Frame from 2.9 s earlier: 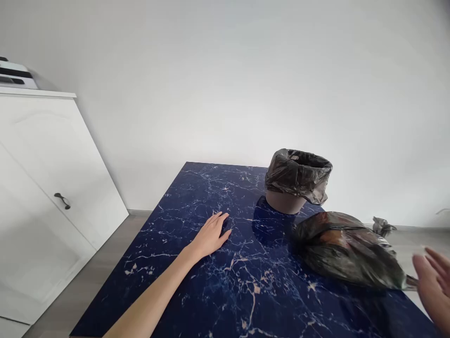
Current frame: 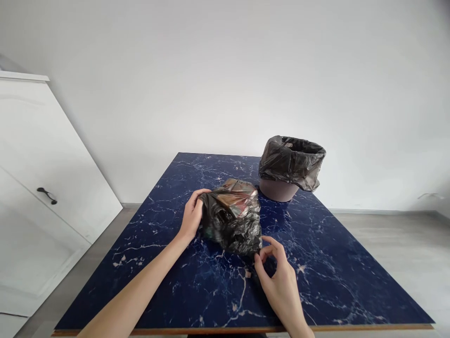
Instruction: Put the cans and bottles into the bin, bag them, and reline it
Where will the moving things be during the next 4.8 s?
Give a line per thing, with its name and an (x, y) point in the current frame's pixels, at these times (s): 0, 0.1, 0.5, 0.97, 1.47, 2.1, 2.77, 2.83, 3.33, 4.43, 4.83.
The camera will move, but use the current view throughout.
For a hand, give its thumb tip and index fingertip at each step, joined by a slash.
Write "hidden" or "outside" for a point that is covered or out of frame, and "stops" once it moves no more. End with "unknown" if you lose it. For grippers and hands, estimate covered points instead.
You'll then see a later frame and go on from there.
black plastic trash bag: (232, 218) (229, 219) (229, 221) (231, 222) (227, 220) (213, 223) (231, 234) (230, 234) (225, 219) (214, 229) (213, 232)
orange soda can: hidden hidden hidden hidden hidden hidden hidden hidden (208, 224) (125, 189) (157, 190)
left hand: (204, 195)/(210, 193) (200, 194)/(206, 191) (202, 195)/(206, 195) (205, 199)/(211, 196) (199, 194)/(202, 194) (180, 205)/(176, 194) (225, 294)/(250, 289) (214, 274)/(233, 262) (204, 234)/(211, 217) (143, 185)/(105, 166) (168, 184)/(144, 177)
right hand: (259, 253)/(263, 239) (261, 252)/(264, 239) (264, 253)/(266, 241) (252, 238)/(254, 242) (244, 230)/(248, 230) (245, 234)/(244, 233) (274, 200)/(271, 205) (274, 200)/(272, 205) (269, 202)/(268, 207) stops

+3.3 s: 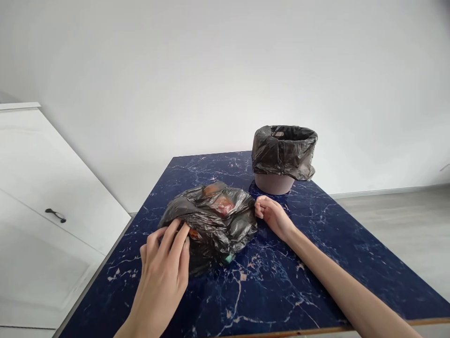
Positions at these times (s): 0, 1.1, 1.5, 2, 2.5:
black plastic trash bag: (211, 225) (204, 235) (204, 239) (206, 241) (208, 235)
orange soda can: (193, 233) (96, 209) (145, 201) (146, 205) (143, 205)
left hand: (186, 246)/(192, 226) (113, 204)/(71, 189) (154, 194)/(131, 191) (153, 197)/(121, 192) (185, 276)/(199, 254)

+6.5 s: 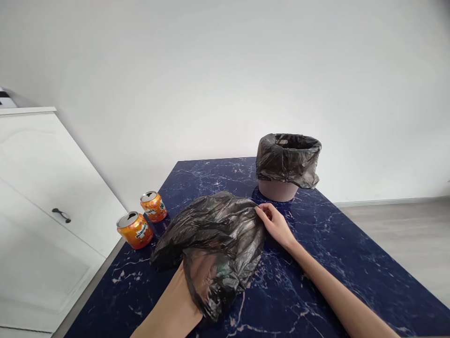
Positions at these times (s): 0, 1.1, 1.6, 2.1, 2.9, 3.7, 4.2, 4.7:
black plastic trash bag: (212, 244) (230, 232) (245, 235) (243, 239) (241, 241) (240, 238) (244, 232) (246, 238)
clear plastic bottle with teal cap: hidden (205, 248) (134, 266) (46, 288) (111, 240) (122, 237) stops
left hand: (212, 273)/(224, 247) (203, 260)/(194, 236) unknown
right hand: (257, 209)/(257, 211) (279, 197)/(278, 204) (288, 200)/(287, 205) (285, 201)/(285, 206) (283, 201)/(283, 206) (283, 199)/(282, 206) (283, 198)/(282, 204) (283, 196)/(286, 202)

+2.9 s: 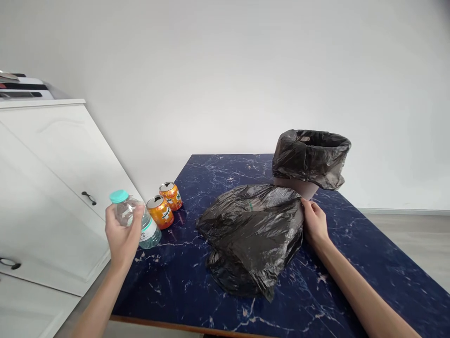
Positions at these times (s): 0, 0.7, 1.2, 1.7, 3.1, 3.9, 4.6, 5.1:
black plastic trash bag: (253, 235) (254, 232) (257, 226) (258, 233) (263, 233) (268, 234) (280, 195) (270, 216)
clear plastic bottle with teal cap: (136, 221) (151, 218) stops
clear plastic bottle with teal cap: hidden hidden hidden (259, 226) (184, 191) stops
left hand: (143, 204)/(128, 200) (227, 286)/(246, 279) (259, 216)/(260, 195) (250, 226)/(253, 208) (193, 202)/(198, 201) (253, 220)/(244, 262) (235, 164)/(239, 159) (229, 187)/(235, 192)
right hand: (301, 198)/(299, 204) (300, 197)/(299, 204) (301, 196)/(298, 202) (301, 193)/(303, 200) (314, 196)/(316, 200) (311, 193)/(314, 200) (354, 182)/(353, 192) (319, 205)/(327, 207)

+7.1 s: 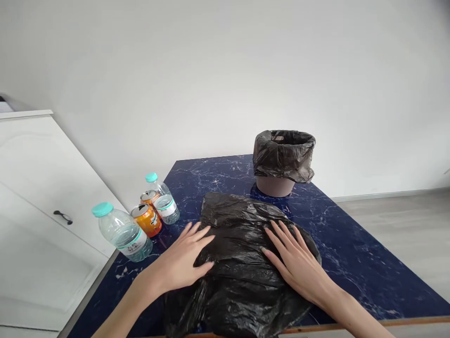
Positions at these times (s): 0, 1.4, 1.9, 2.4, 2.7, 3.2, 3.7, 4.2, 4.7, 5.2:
black plastic trash bag: (240, 263) (240, 260) (235, 255) (243, 244) (242, 234) (240, 233) (234, 234) (229, 232) (221, 266) (263, 247)
left hand: (217, 261)/(222, 235) (243, 257)/(245, 229) (195, 335)/(206, 274) (195, 227)/(194, 233) (238, 227)/(239, 209) (222, 227)/(223, 211) (257, 236)/(256, 214) (207, 237)/(207, 215) (189, 269)/(201, 245) (232, 242)/(238, 225)
right hand: (265, 255)/(262, 227) (254, 238)/(252, 219) (277, 262)/(268, 233) (300, 272)/(286, 261) (286, 229)/(287, 217) (258, 234)/(252, 217) (259, 234)/(251, 219) (233, 251)/(229, 226) (209, 331)/(208, 301) (286, 237)/(279, 239)

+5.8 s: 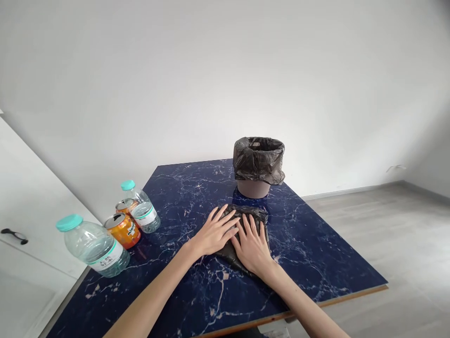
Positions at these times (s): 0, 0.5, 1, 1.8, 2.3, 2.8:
black plastic trash bag: (239, 237) (284, 228) (303, 224) (284, 232) stops
small bin with black liner: (258, 166) (258, 166) (258, 166) (224, 198) (214, 204) (215, 213)
left hand: (236, 230)/(244, 217) (217, 228)/(219, 218) (214, 229)/(216, 220) (179, 209)/(181, 199) (203, 224)/(180, 202) unknown
right hand: (231, 234)/(236, 218) (275, 223)/(286, 213) (276, 214)/(289, 209) (236, 194)/(233, 177) (223, 217)/(243, 167) (248, 198)/(239, 191)

